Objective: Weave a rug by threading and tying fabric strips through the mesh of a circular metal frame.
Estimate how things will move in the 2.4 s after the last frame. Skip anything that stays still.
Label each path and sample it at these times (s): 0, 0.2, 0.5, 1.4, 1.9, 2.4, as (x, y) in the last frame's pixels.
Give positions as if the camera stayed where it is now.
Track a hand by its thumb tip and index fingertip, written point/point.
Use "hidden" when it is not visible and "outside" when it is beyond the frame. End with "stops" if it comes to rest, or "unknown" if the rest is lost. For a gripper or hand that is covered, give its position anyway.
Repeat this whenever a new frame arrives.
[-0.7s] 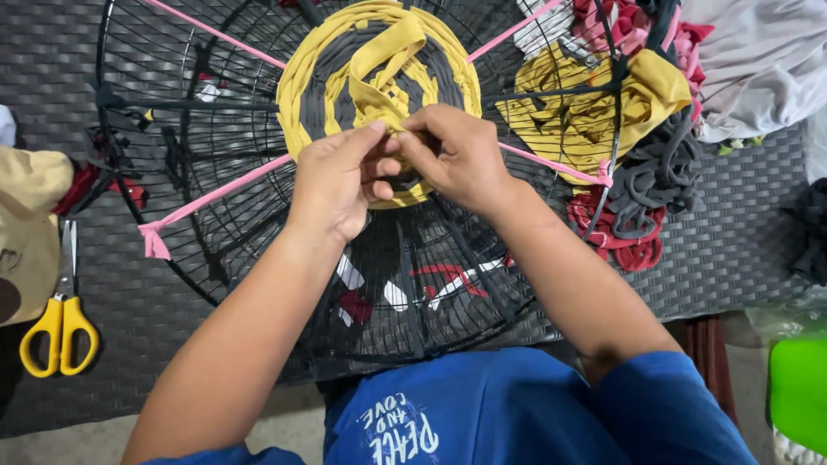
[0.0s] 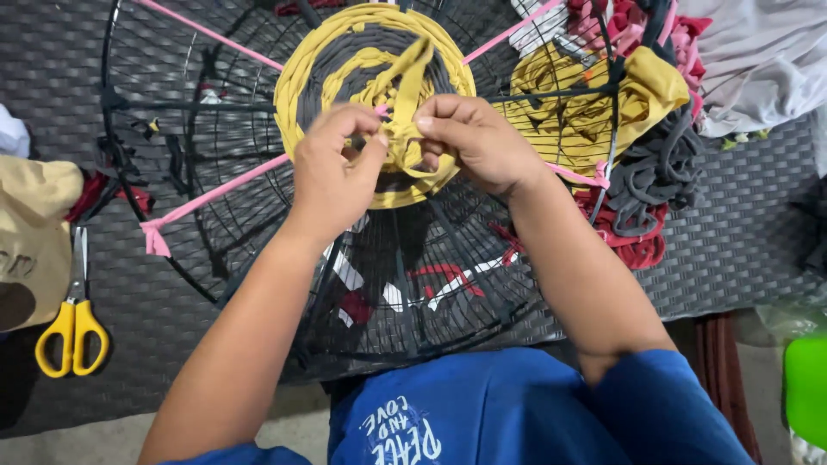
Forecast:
yellow fabric strip: (408, 101) (412, 101) (421, 94) (431, 91) (439, 74) (407, 113)
left hand: (379, 144)/(375, 134) (386, 145)/(386, 118) (385, 148)/(382, 106) (423, 155)/(410, 153) (370, 186)/(377, 176) (371, 207)/(378, 201)
right hand: (423, 125)/(419, 135) (424, 118)/(424, 132) (442, 110)/(441, 117) (448, 103)/(450, 71) (461, 84)/(464, 84) (431, 188)/(416, 152)

